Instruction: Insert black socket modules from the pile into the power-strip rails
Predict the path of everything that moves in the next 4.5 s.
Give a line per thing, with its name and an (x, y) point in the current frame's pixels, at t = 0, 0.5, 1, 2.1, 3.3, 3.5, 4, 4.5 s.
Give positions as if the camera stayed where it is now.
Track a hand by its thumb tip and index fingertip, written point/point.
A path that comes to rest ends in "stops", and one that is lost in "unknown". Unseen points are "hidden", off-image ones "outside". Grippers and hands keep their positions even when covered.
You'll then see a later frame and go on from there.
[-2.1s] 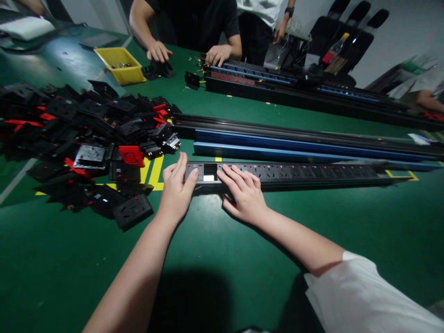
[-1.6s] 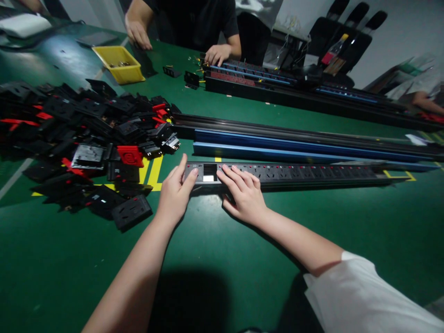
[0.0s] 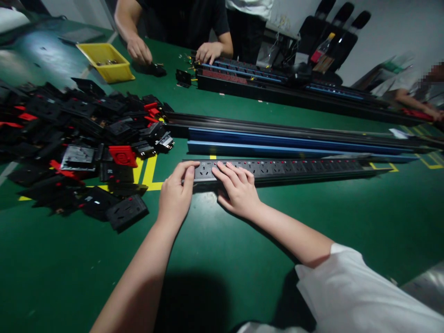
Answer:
black power-strip rail: (283, 171) (283, 172) (293, 171) (272, 173) (280, 172) stops
black socket module: (204, 170) (201, 171) (221, 169) stops
black socket module: hidden hidden hidden hidden (122, 179) (139, 175) (168, 161) (174, 169)
left hand: (193, 169)/(199, 165) (170, 162)/(182, 165) (171, 162)/(184, 167) (150, 189)/(140, 182) (132, 183)/(123, 172) (147, 181)/(141, 167) (178, 170)/(167, 151) (168, 162)/(168, 157)

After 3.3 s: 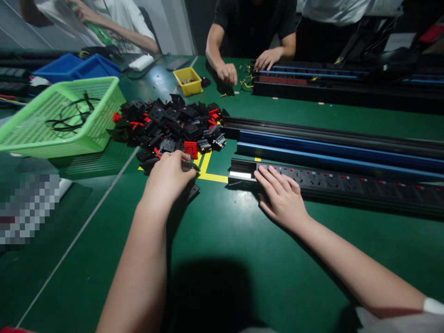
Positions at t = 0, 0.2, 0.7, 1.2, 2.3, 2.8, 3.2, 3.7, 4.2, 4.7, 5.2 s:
black socket module: (189, 166) (200, 165) (221, 158) (225, 165) (225, 168) (230, 168) (232, 168) (235, 169) (248, 170) stops
left hand: (194, 171)/(189, 161) (205, 171)/(201, 160) (228, 167)/(222, 149) (221, 158)/(221, 155) (223, 159)/(226, 155) (227, 160)/(230, 154) (241, 168)/(231, 150) (240, 169)/(230, 156) (240, 169)/(236, 160) (246, 170)/(245, 167) (244, 165)/(242, 172)

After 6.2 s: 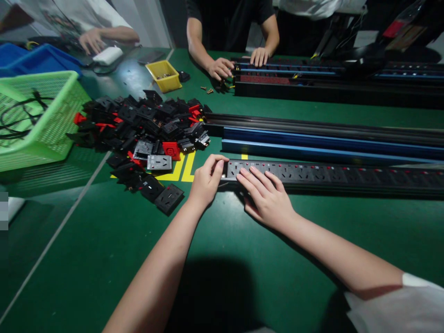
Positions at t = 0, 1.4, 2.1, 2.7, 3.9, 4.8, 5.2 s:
black power-strip rail: (331, 179) (328, 180) (321, 179) (323, 178) (328, 177) stops
black socket module: (237, 170) (250, 170) stops
black socket module: (159, 163) (160, 164) (175, 159) (187, 156) (202, 160) (209, 167) (213, 168)
left hand: (223, 162)/(228, 162) (194, 181)/(156, 152) (196, 165)/(165, 151) (201, 159)/(194, 154) (202, 155)/(193, 152) (205, 156)/(209, 161) (206, 158)/(214, 157)

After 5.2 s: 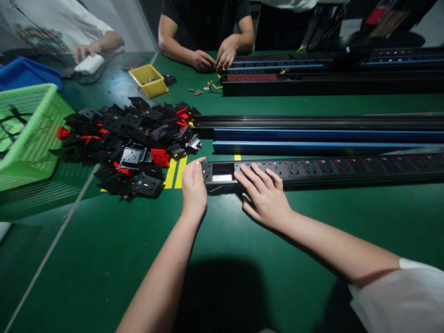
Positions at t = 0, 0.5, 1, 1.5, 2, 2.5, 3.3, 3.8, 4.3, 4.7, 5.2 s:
black power-strip rail: (322, 173) (326, 173) (329, 173) (331, 174) (328, 174) (323, 173) (336, 175) (330, 175) (337, 175) (322, 175) (315, 176)
black socket module: (205, 172) (204, 172) (206, 172) (215, 173) (218, 172) (227, 172) (228, 172) (235, 172) (246, 171) stops
left hand: (197, 162)/(205, 161) (209, 166)/(200, 156) (213, 169)/(199, 154) (218, 170)/(210, 153) (220, 172)/(208, 168) (221, 173)/(222, 169) (221, 174)/(223, 167) (223, 175)/(227, 165) (217, 170)/(223, 168) (204, 165)/(214, 167) (174, 158)/(181, 164)

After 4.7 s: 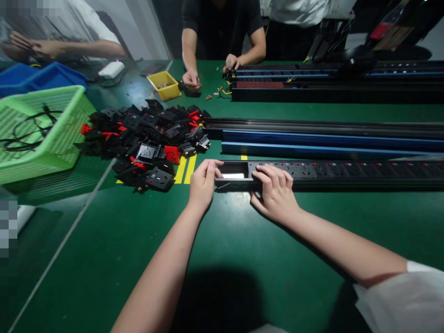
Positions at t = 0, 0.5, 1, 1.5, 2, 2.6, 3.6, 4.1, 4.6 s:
black power-strip rail: (326, 175) (320, 175) (315, 174) (309, 175) (294, 178) (304, 175) (315, 174) stops
black socket module: (160, 179) (160, 179) (160, 179) (160, 179) (160, 179) (160, 179) (204, 171) (203, 168) (205, 172)
left hand: (214, 162)/(223, 165) (187, 155)/(192, 160) (170, 159)/(184, 161) (160, 162)/(181, 160) (159, 165)/(177, 159) (167, 162)/(183, 168) (207, 168)/(213, 193) (206, 176)/(198, 162) (213, 175)/(205, 162)

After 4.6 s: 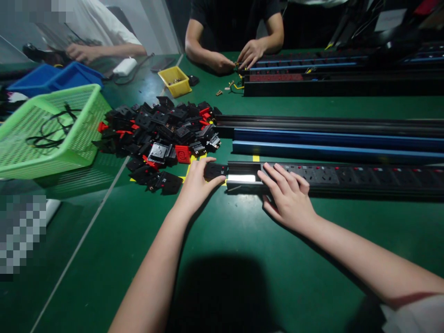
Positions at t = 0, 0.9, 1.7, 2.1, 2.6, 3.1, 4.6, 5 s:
black power-strip rail: (337, 179) (363, 179) (361, 179) (362, 179) (363, 180) (360, 178) hidden (352, 176)
left hand: (224, 176)/(215, 162) (218, 163)/(220, 158) (216, 161)/(218, 160) (215, 163)/(217, 162) (215, 164)/(214, 160) (212, 163)/(213, 162) (211, 159)/(221, 164) (215, 161)/(222, 165)

